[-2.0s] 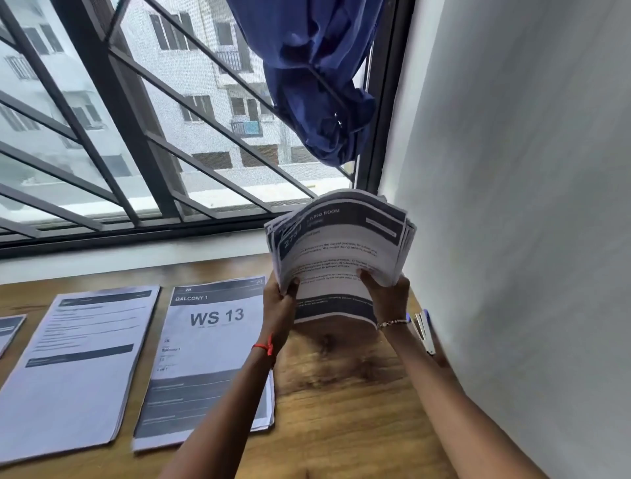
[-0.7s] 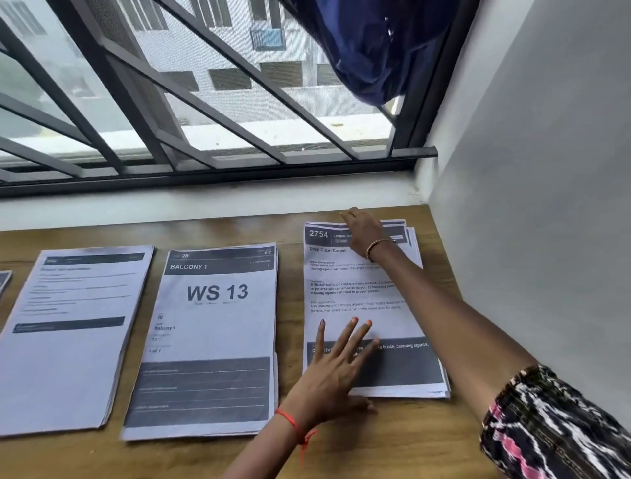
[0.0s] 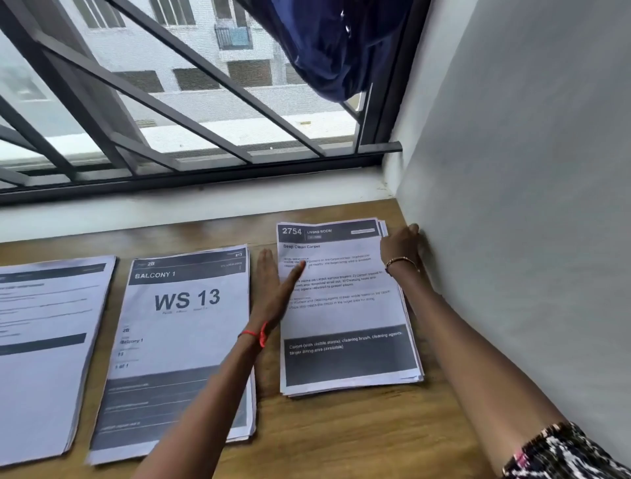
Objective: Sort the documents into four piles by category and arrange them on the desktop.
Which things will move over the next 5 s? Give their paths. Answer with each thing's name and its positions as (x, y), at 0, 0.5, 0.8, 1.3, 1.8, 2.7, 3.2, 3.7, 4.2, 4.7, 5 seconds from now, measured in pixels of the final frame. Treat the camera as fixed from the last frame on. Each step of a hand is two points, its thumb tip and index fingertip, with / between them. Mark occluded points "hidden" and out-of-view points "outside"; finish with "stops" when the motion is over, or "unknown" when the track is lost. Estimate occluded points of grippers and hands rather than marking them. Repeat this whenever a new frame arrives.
left hand: (307, 258)/(276, 248) (301, 255)/(272, 241) (320, 274)/(273, 241) (345, 366)/(279, 291) (340, 398)/(291, 313) (323, 359)/(281, 307) (307, 316)/(272, 286) (302, 318)/(271, 288) (375, 394)/(355, 321) (371, 384)/(349, 322) (378, 390)/(348, 318)
right hand: (396, 239)/(396, 236) (377, 244)/(376, 241) (372, 236)/(371, 221) (281, 231)/(278, 216) (280, 229)/(280, 227) (278, 246)/(283, 217) (363, 289)/(380, 262) (371, 297)/(389, 273) (365, 240)/(355, 225) (352, 229)/(339, 223) (375, 237)/(370, 219)

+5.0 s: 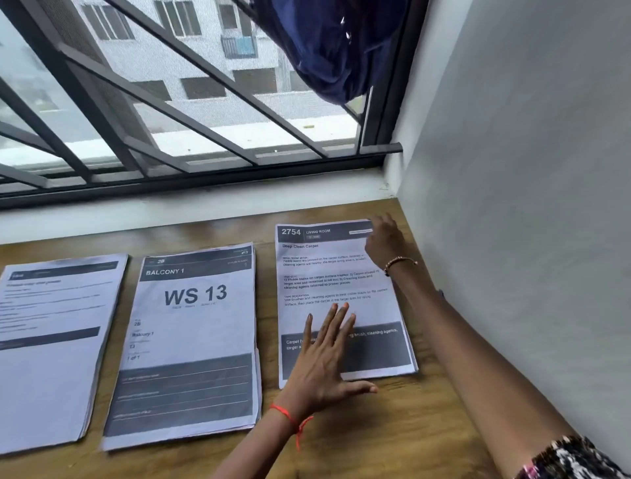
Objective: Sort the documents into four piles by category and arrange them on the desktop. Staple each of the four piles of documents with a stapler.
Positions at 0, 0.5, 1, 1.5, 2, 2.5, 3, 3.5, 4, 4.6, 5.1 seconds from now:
blue and silver stapler: (438, 311) (439, 314) (399, 294) (356, 279) (321, 232) (307, 223) (313, 218) (309, 209) (294, 210) (289, 216) (291, 217)
left hand: (379, 381)/(351, 313) (374, 398)/(352, 326) (363, 325)/(337, 284) (337, 303)/(343, 285) (306, 245)/(299, 240) (284, 237)/(281, 247) (280, 241)/(281, 232) (282, 242)/(269, 227) (280, 243)/(277, 228) (294, 239)/(277, 228) (292, 245)/(281, 226)
right hand: (376, 235)/(371, 217) (437, 319)/(439, 304) (412, 266)/(413, 285) (340, 262)/(350, 266) (315, 235)/(310, 234) (302, 229)/(297, 231) (311, 224)/(303, 223) (299, 219)/(302, 212) (293, 227)/(294, 217) (286, 232)/(288, 225) (288, 234)/(290, 229)

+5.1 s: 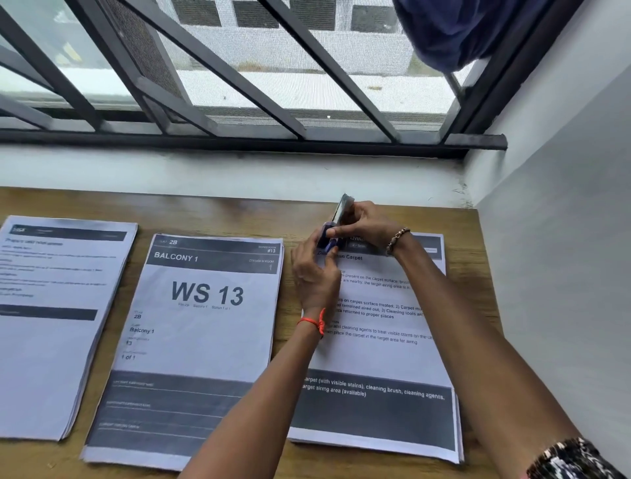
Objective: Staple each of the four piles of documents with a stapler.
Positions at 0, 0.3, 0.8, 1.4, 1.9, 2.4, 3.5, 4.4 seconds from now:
paper stack headed 2754 Living Room: (378, 338) (385, 325) stops
paper stack headed Balcony 1 WS 13: (195, 346) (195, 346) (195, 346) (210, 346) (202, 350) (211, 351) (202, 352) (200, 342)
blue and silver stapler: (336, 220) (350, 193) (240, 207) (201, 242) (203, 241) (176, 221) (163, 236) (138, 189)
left hand: (330, 251)/(320, 225) (345, 244)/(300, 220) (186, 259)/(173, 242) (149, 261)/(144, 264) (148, 258)/(153, 255) (159, 264)/(159, 257) (157, 262)/(158, 252) (157, 259)/(127, 234)
right hand: (327, 237)/(330, 229) (341, 207)/(344, 192) (224, 213)/(232, 210) (188, 244)/(196, 245) (190, 245)/(196, 241) (158, 237)/(176, 218) (163, 254)/(158, 242) (101, 193)/(154, 183)

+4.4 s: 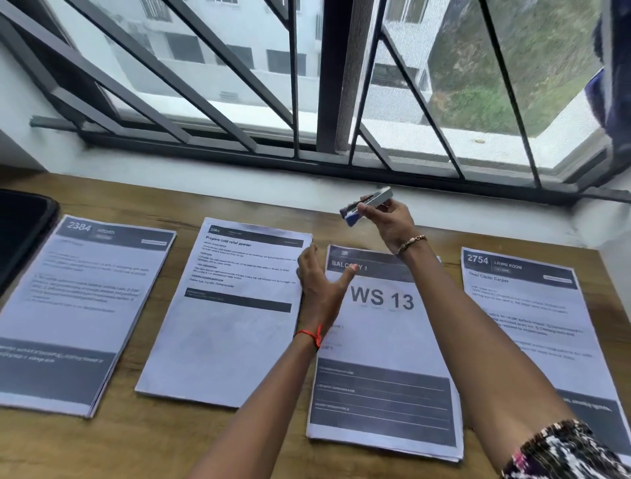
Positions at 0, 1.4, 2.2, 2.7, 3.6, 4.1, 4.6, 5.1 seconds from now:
blue and silver stapler: (366, 205) (245, 230) (243, 235) (243, 226) (218, 215) (215, 216) (217, 213) (207, 172)
left hand: (356, 264)/(318, 241) (194, 263)/(195, 257) (206, 240)/(206, 248) (201, 252)/(200, 239) (198, 246)/(198, 233) (211, 238)/(204, 235) (213, 235)/(203, 231) (189, 233)/(168, 215)
right hand: (359, 206)/(359, 202) (231, 225)/(239, 230) (234, 234)/(238, 234) (238, 230)/(238, 221) (212, 228)/(213, 220) (208, 228)/(210, 219) (210, 223)/(211, 215) (199, 175)/(202, 170)

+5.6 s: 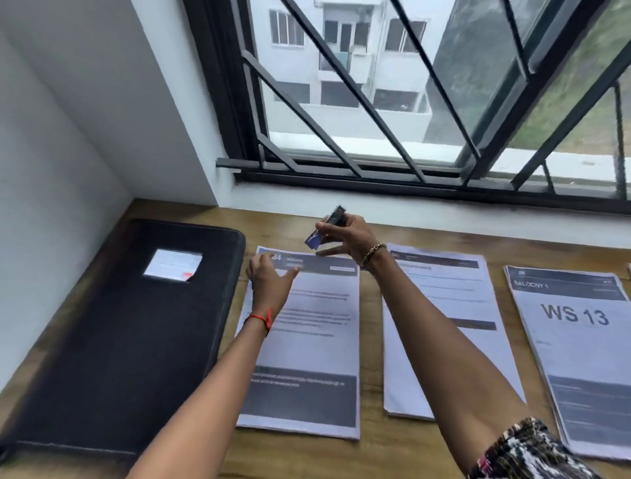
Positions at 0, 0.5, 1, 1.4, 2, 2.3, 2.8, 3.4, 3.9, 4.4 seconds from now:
blue and silver stapler: (325, 227) (296, 250) (298, 253) (296, 245) (275, 246) (269, 247) (271, 248) (314, 213) (339, 289) (459, 351)
left hand: (297, 267)/(276, 256) (254, 270)/(251, 260) (255, 264)/(258, 262) (257, 268)/(259, 259) (256, 269)/(257, 257) (262, 263)/(260, 251) (264, 269)/(261, 253) (275, 262)/(246, 245) (295, 297)/(284, 276) (463, 342)/(464, 345)
right hand: (315, 229)/(321, 226) (287, 251)/(292, 247) (289, 255)/(293, 251) (291, 249)/(292, 238) (270, 255)/(269, 244) (265, 255)/(264, 248) (268, 258)/(267, 249) (309, 205)/(310, 208) (327, 282)/(333, 288) (469, 372)/(458, 342)

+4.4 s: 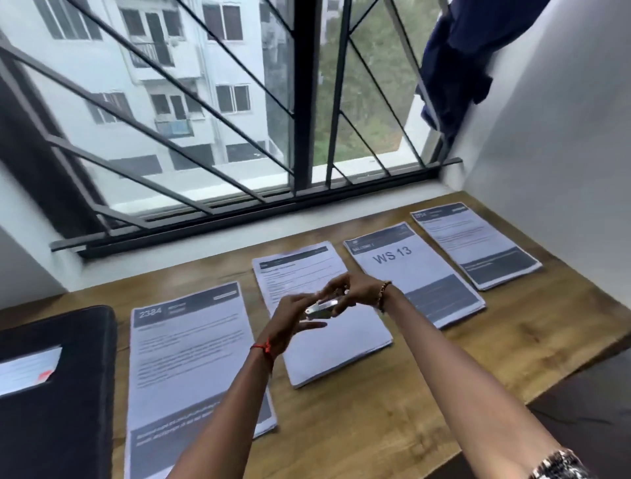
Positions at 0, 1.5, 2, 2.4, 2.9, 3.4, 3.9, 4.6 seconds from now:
paper stack headed 2754 Living Room: (473, 244) (473, 244) (468, 247) (471, 250) (445, 235) (403, 280) (405, 282) (316, 307)
blue and silver stapler: (324, 305) (574, 274) (585, 280) (585, 280) (585, 280) (585, 280) (585, 280) hidden
left hand: (321, 296)/(326, 299) (500, 270)/(494, 261) (488, 257)/(478, 250) (482, 257)/(474, 250) (453, 244)/(442, 242) (398, 302)/(381, 285) (397, 283)/(397, 272) (293, 322)/(279, 315)
right hand: (334, 316)/(321, 299) (582, 277)/(586, 271) (513, 250)/(518, 251) (514, 256)/(521, 259) (497, 241)/(489, 240) (447, 269)/(449, 273) (434, 268)/(444, 276) (359, 287)/(365, 286)

